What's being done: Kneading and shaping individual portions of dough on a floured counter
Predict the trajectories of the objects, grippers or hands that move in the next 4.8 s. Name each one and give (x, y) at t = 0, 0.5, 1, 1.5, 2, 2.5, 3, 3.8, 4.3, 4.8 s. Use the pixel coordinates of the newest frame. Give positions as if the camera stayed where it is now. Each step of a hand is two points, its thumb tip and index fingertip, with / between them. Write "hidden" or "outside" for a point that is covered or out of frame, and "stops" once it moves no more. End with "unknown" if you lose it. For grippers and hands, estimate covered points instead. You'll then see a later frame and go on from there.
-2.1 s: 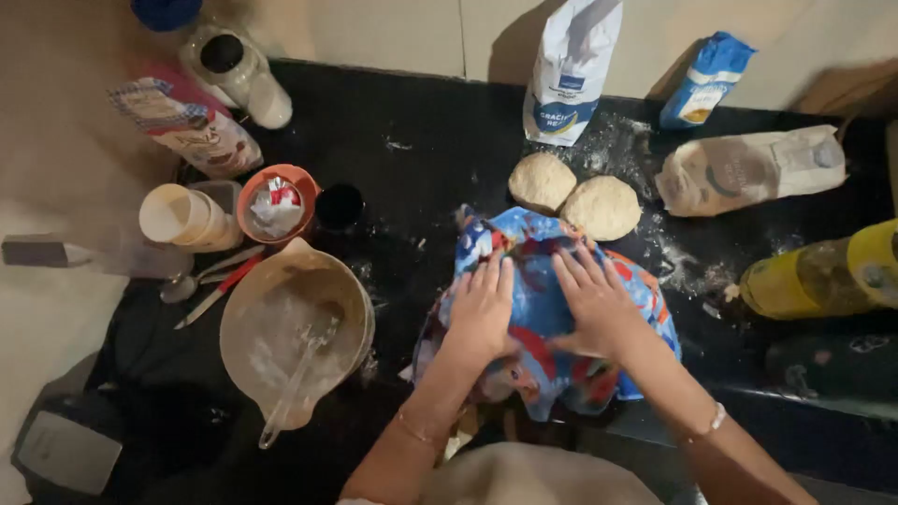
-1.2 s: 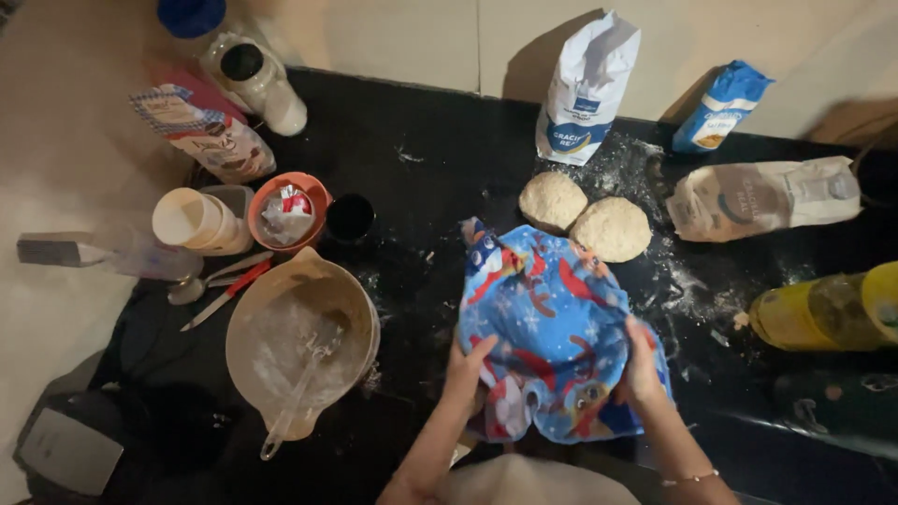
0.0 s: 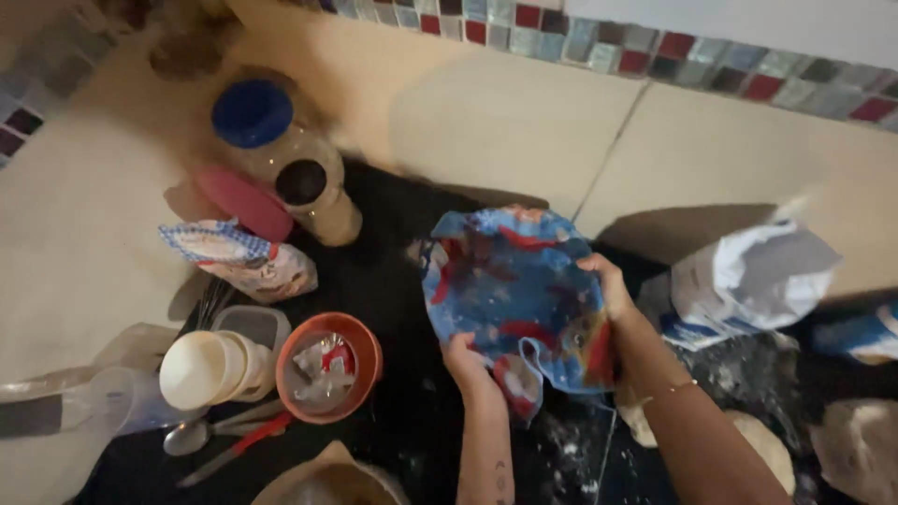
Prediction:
bowl covered with blue patterned cloth: (516, 297) (492, 280) stops
dough ball: (758, 452) (758, 452) (740, 456) outside outside outside outside outside outside outside
left hand: (470, 329)/(460, 322) (472, 336)/(413, 335) (710, 492)/(756, 458) outside outside outside outside (679, 481)/(668, 476) (701, 458)/(666, 458) outside
right hand: (581, 262)/(574, 272) (617, 348)/(612, 331) outside outside outside (658, 450)/(679, 471) (691, 481)/(685, 504) (689, 478)/(693, 481) (694, 444)/(685, 452) outside

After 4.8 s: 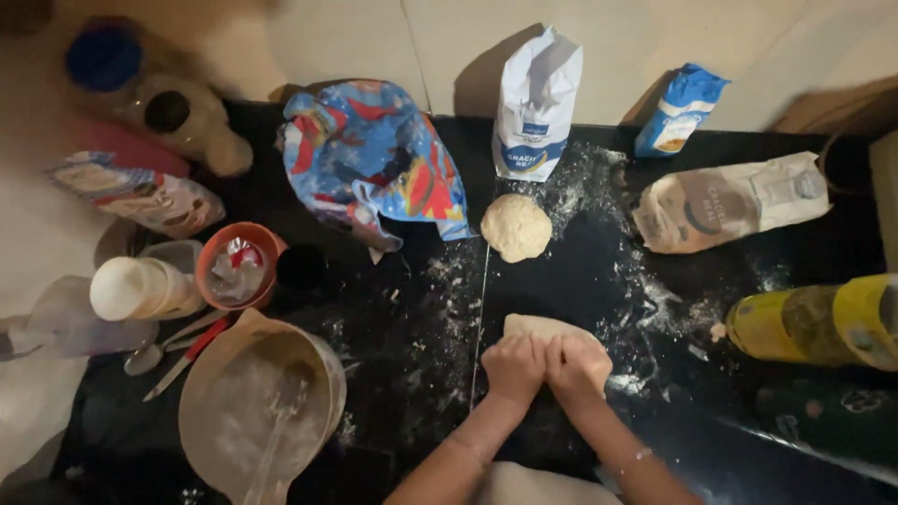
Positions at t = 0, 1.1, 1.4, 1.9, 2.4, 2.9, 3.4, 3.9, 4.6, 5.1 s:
dough ball: (550, 345) (545, 348) (550, 343) (552, 297) (548, 321) (548, 338) (561, 358) (554, 305) (529, 334) (549, 362)
left hand: (535, 337)/(530, 358) (543, 349)/(530, 362) (547, 342)/(534, 352) (543, 255)/(537, 263) (528, 308)/(518, 293) (555, 276)/(552, 307) (566, 353)/(560, 332) (557, 264)/(542, 270) (531, 275)/(523, 293) (551, 341)/(548, 355)
right hand: (552, 336)/(561, 355) (554, 343)/(563, 353) (556, 345)/(575, 351) (569, 256)/(572, 266) (558, 303)/(584, 302) (582, 295)/(568, 286) (569, 339)/(582, 318) (573, 251)/(569, 270) (569, 312)/(569, 285) (558, 365)/(554, 330)

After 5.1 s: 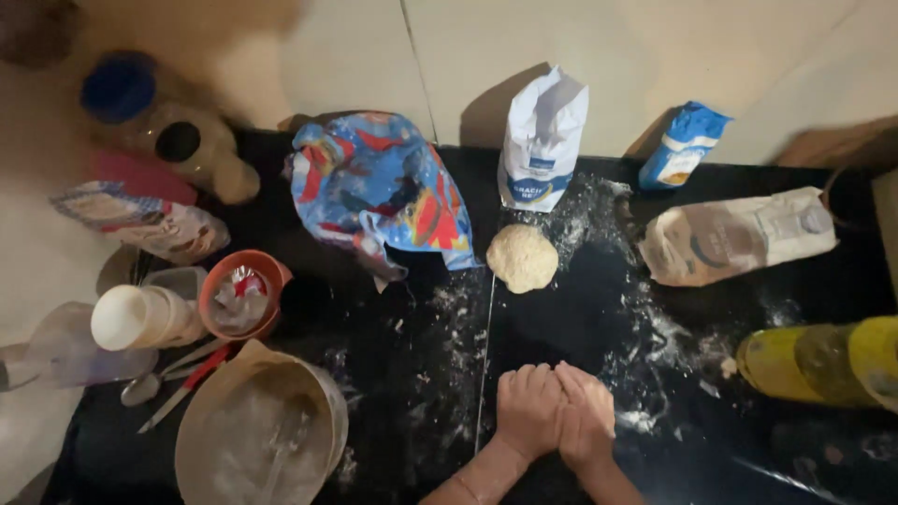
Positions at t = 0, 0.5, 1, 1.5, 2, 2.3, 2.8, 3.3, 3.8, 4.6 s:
dough ball: (557, 400) (555, 334) (535, 337) (552, 404) (553, 364) (557, 334) (537, 342) (558, 387) (567, 360) (539, 362)
left hand: (560, 379)/(557, 394) (546, 293)/(540, 258) (478, 272)/(485, 277) (554, 359)/(548, 386) (562, 338)/(550, 358) (548, 280)/(541, 301) (504, 283)/(501, 293) (557, 373)/(551, 355) (565, 361)/(554, 333) (532, 307)/(520, 319)
right hand: (566, 403)/(561, 366) (575, 301)/(575, 278) (574, 314)/(568, 315) (557, 363)/(546, 344) (566, 340)/(566, 311) (568, 288)/(573, 277) (565, 301)/(567, 317) (558, 362)/(546, 344) (582, 349)/(577, 324) (576, 321)/(568, 330)

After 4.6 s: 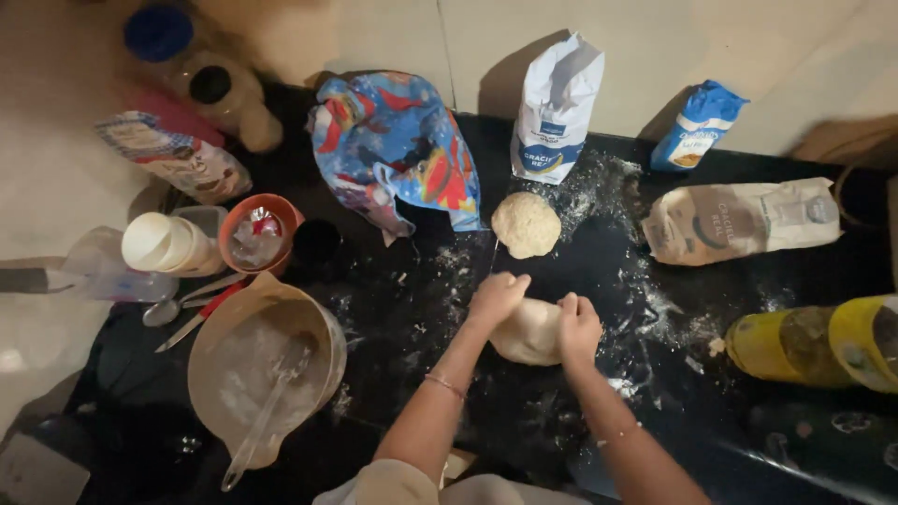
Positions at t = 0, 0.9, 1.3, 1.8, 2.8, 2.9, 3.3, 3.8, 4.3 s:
dough ball: (532, 331) (545, 369) (539, 377) (528, 313) (529, 315) (529, 315) (529, 316) (542, 314) (585, 254)
left hand: (531, 276)/(519, 289) (528, 312)/(534, 321) (531, 320)/(553, 330) (533, 307)/(516, 310) (569, 321)/(503, 273) (543, 306)/(497, 264) (492, 294)/(507, 277) (510, 269)/(537, 276) (552, 248)/(526, 181)
right hand: (572, 294)/(563, 304) (586, 326)/(562, 339) (554, 311)/(536, 320) (550, 324)/(543, 292) (508, 324)/(520, 296) (514, 312)/(517, 289) (563, 276)/(555, 284) (551, 313)/(560, 285) (585, 248)/(616, 231)

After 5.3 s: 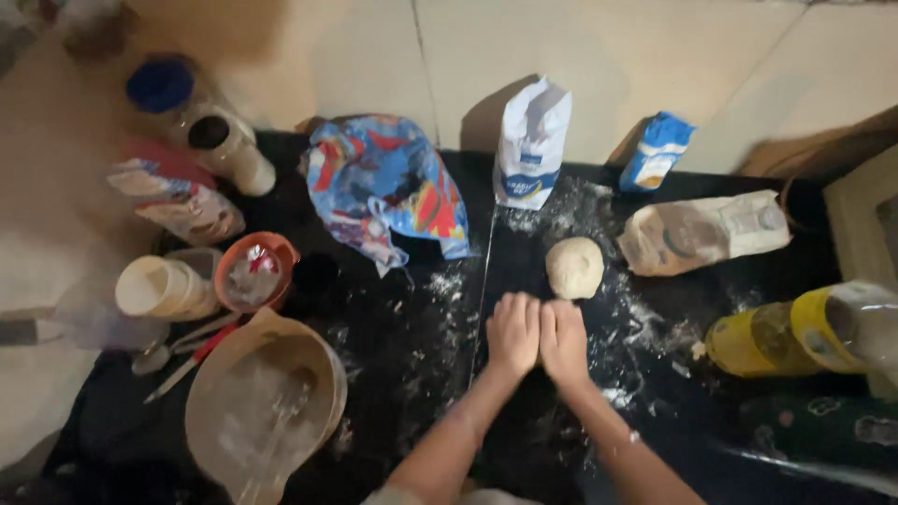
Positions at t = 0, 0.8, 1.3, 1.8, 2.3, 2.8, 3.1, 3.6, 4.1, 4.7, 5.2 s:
dough ball: (537, 334) (517, 317) (526, 379) (514, 317) (525, 357) (519, 342) (517, 324) (516, 322) (526, 358) (517, 327) (534, 371)
left hand: (538, 304)/(531, 307) (513, 272)/(504, 287) (524, 383)/(515, 396) (502, 274)/(497, 279) (522, 329)/(513, 346) (519, 336)/(506, 350) (505, 281)/(502, 291) (507, 274)/(491, 285) (518, 319)/(519, 337) (515, 278)/(508, 276) (528, 324)/(519, 332)
right hand: (546, 307)/(542, 320) (517, 265)/(518, 286) (532, 384)/(539, 393) (524, 267)/(528, 280) (522, 318)/(531, 341) (523, 339)/(532, 358) (530, 278)/(532, 297) (526, 313)/(552, 320) (521, 335)/(518, 319) (530, 294)/(531, 283) (552, 302)/(531, 326)

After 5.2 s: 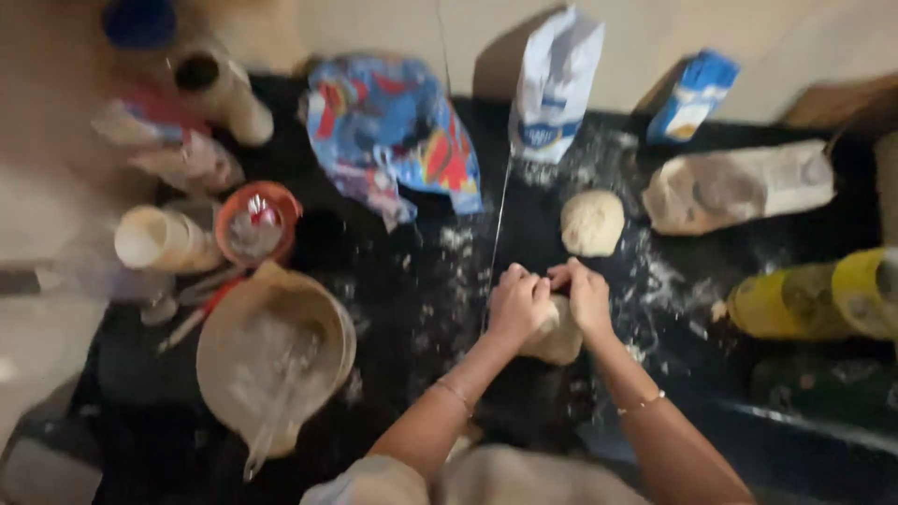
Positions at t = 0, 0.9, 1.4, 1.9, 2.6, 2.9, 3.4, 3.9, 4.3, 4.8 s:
dough ball: (550, 330) (534, 276) (555, 341) (547, 324) (538, 284) (562, 326) (551, 283) (549, 260) (550, 340) (553, 304)
left hand: (546, 282)/(535, 290) (513, 226)/(516, 215) (555, 316)/(542, 330) (544, 314)/(536, 280) (536, 248)/(525, 250) (559, 316)/(551, 305) (545, 275)/(542, 259) (544, 222)/(538, 228) (563, 375)/(546, 343) (549, 283)/(545, 281)
right hand: (572, 260)/(548, 284) (548, 230)/(538, 223) (567, 305)/(557, 310) (556, 314)/(552, 297) (536, 249)/(539, 240) (573, 328)/(569, 315) (566, 274)/(552, 269) (556, 229)/(556, 228) (561, 361)/(562, 330) (570, 286)/(572, 283)

